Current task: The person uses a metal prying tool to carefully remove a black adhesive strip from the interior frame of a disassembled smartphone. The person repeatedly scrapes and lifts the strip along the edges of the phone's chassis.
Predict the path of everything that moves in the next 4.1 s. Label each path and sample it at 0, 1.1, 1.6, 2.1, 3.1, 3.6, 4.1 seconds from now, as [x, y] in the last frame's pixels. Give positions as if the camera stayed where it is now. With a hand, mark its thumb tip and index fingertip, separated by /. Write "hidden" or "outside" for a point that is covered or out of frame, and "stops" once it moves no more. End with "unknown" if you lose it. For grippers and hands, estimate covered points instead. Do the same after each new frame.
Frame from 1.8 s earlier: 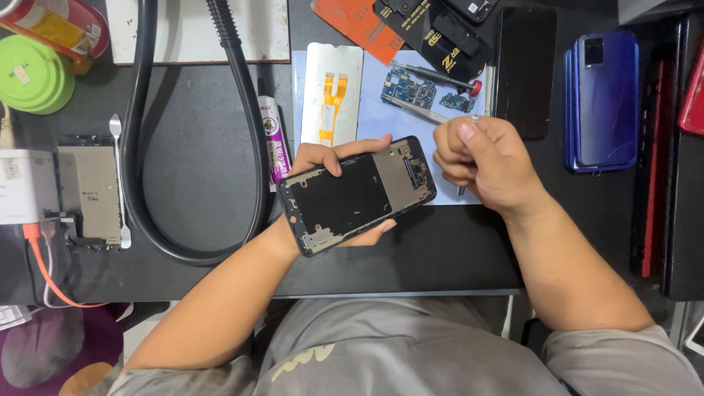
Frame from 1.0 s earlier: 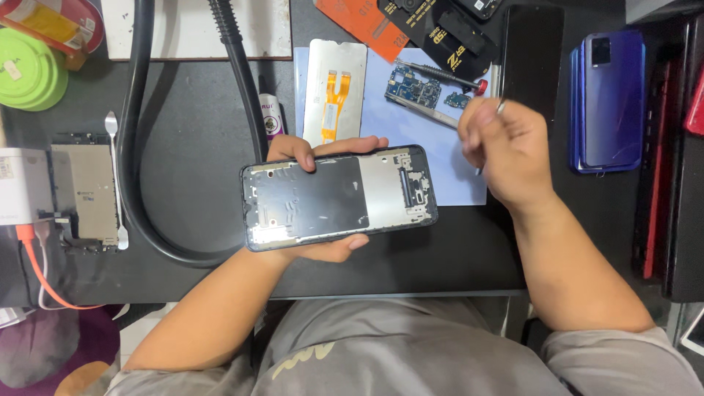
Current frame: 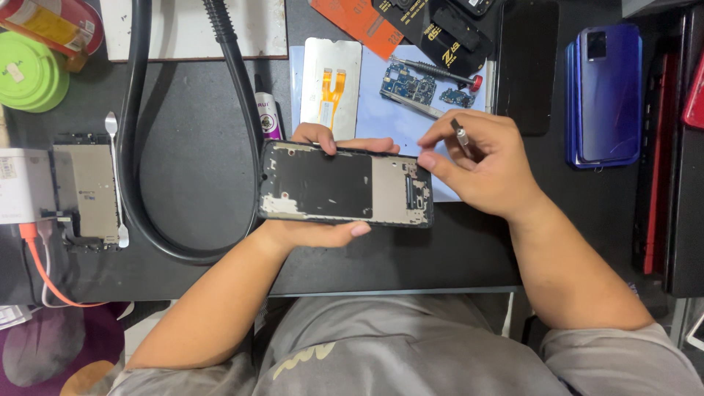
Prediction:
black smartphone chassis frame: [345, 185] [354, 190] [351, 177] [369, 154] [370, 175] stops
silver pen-shaped prying blade: [464, 141] [455, 134] [472, 197] [479, 198] [463, 145] [475, 153] [481, 156]
left hand: [368, 225]/[334, 155] [376, 234]/[347, 164] [375, 215]/[334, 149] [279, 226]/[278, 87] [368, 204]/[384, 177] stops
right hand: [426, 162]/[429, 148] [426, 166]/[448, 143] [421, 211]/[433, 171] [438, 170]/[443, 160] [460, 153]/[456, 133] [456, 154]/[454, 143] [462, 156]/[461, 146]

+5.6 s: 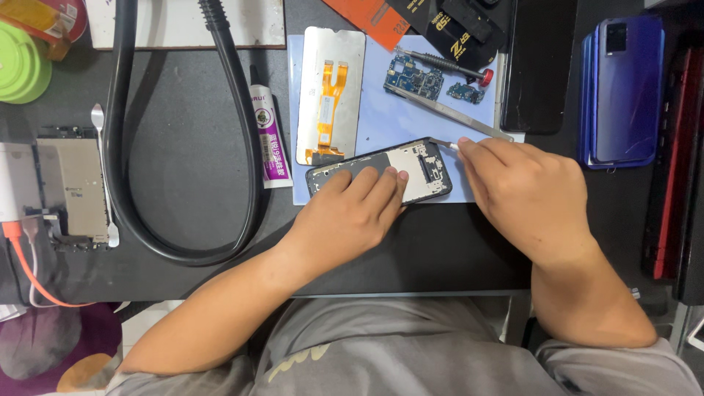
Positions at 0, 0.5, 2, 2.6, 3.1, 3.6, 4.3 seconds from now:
silver pen-shaped prying blade: [482, 156] [483, 157] [488, 153] [487, 152] [501, 149] [491, 156] [491, 155]
left hand: [382, 204]/[398, 171] [380, 204]/[398, 170] [395, 217]/[404, 178] [394, 211]/[401, 173] [395, 215]/[404, 176] [392, 209]/[402, 175] [392, 209]/[402, 175]
right hand: [462, 156]/[467, 151] [465, 156]/[469, 146] [465, 148]/[468, 140] [465, 151]/[468, 146] [479, 144]/[484, 142] [465, 155]/[472, 152] [466, 156]/[472, 153]

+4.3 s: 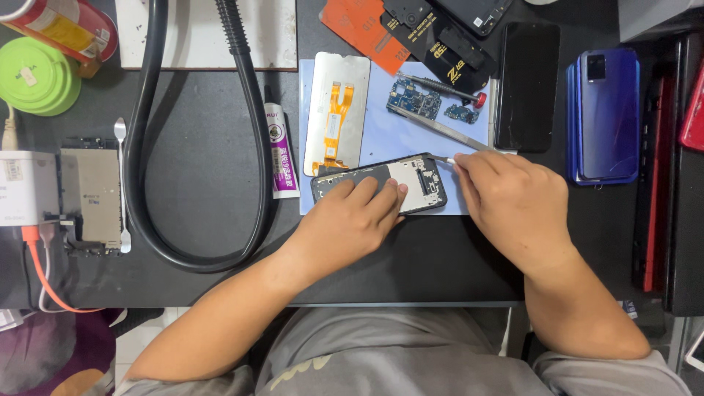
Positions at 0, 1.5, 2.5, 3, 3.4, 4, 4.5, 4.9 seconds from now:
black smartphone chassis frame: [378, 188] [374, 190] [379, 202] [412, 86] [313, 124] [305, 120] [307, 120] [310, 114]
silver pen-shaped prying blade: [480, 166] [480, 164] hidden hidden [453, 199] stops
left hand: [390, 217]/[399, 184] [389, 222]/[398, 187] [393, 224]/[405, 202] [402, 239]/[348, 189] [280, 89]/[347, 80] [267, 116]/[353, 89] [290, 123]/[355, 85] [263, 84]/[351, 68]
right hand: [457, 167]/[463, 164] [455, 157]/[460, 152] [454, 164]/[459, 158] [465, 112]/[448, 79] [420, 136]/[403, 127] [397, 161]/[399, 147] [403, 143]/[410, 142] [406, 142]/[414, 143]

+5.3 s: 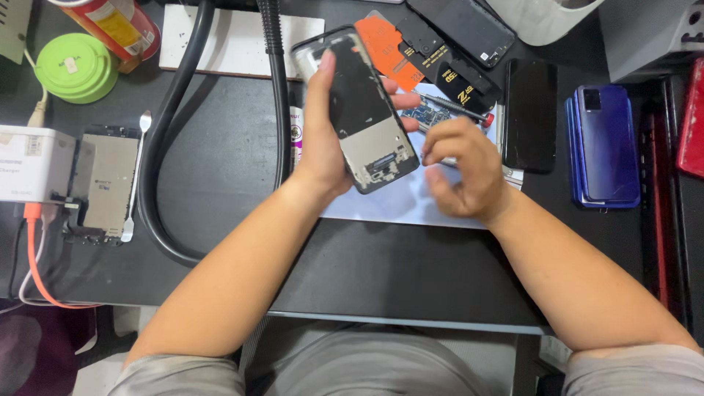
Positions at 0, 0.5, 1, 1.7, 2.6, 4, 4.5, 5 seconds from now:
black smartphone chassis frame: [355, 109] [374, 133] [378, 139] [362, 107] [372, 115] [357, 101] [366, 111] [359, 103]
left hand: [320, 56]/[391, 84] [369, 65]/[415, 107] [390, 79]/[415, 133] [342, 62]/[394, 83] [346, 66]/[402, 87] [310, 68]/[380, 75] [328, 82]/[397, 92] [319, 76]/[386, 80]
right hand: [427, 162]/[431, 157] [396, 216]/[386, 210] [385, 221]/[385, 211] [522, 243]/[543, 231] [545, 154]/[551, 153] [414, 136]/[409, 150] stops

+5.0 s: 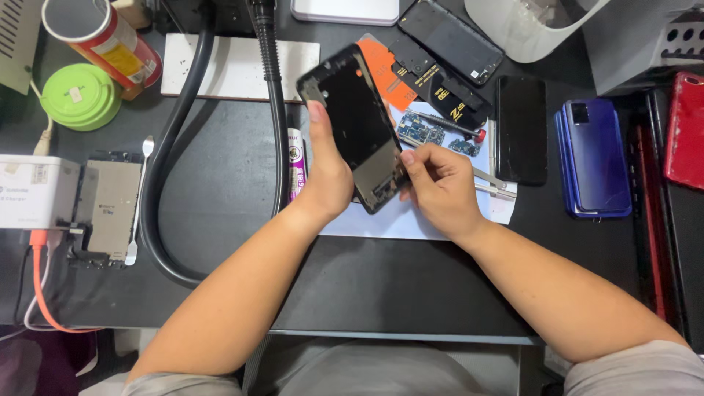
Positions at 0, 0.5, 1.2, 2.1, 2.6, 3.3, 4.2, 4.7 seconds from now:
black smartphone chassis frame: [353, 128] [334, 115] [344, 116] [341, 119] [343, 118] [368, 157] [328, 110] [323, 110]
metal tweezers: [482, 175] [482, 175] [482, 175] [482, 175] [482, 175] [482, 175] [482, 175] [445, 130]
left hand: [313, 104]/[377, 105] [292, 97]/[356, 96] [301, 92]/[362, 84] [280, 77]/[366, 91] [280, 75]/[369, 92] [362, 92]/[401, 132] [266, 72]/[353, 81] [251, 82]/[342, 77]
right hand: [406, 154]/[402, 171] [407, 159]/[403, 161] [404, 162]/[411, 160] [432, 173]/[432, 186] [420, 160]/[423, 162] [394, 227]/[383, 224] [447, 162]/[459, 147] [451, 142]/[454, 125]

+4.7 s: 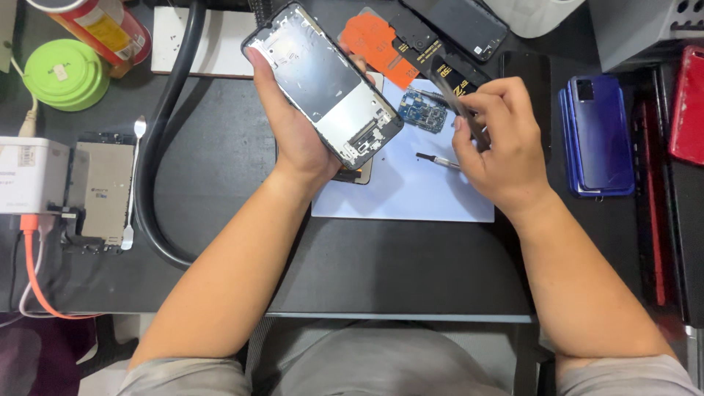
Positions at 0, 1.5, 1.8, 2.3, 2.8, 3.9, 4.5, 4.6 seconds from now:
black smartphone chassis frame: [322, 86] [325, 100] [351, 119] [356, 113] [366, 118] [365, 117] [370, 122] [370, 124]
metal tweezers: [463, 111] [453, 132] [447, 138] [462, 134] [464, 132] [456, 138] [452, 152] [453, 154]
left hand: [244, 54]/[344, 48] [277, 93]/[341, 86] [311, 109]/[368, 102] [314, 96]/[380, 101] [324, 101]/[387, 101] [336, 95]/[395, 107] [334, 95]/[404, 115] [335, 97]/[404, 111]
right hand: [459, 121]/[463, 103] [437, 142]/[421, 119] [435, 148]/[416, 126] [430, 142]/[465, 98] [431, 139]/[463, 108] [428, 146]/[453, 109] [423, 152]/[438, 118] [422, 155]/[429, 124]

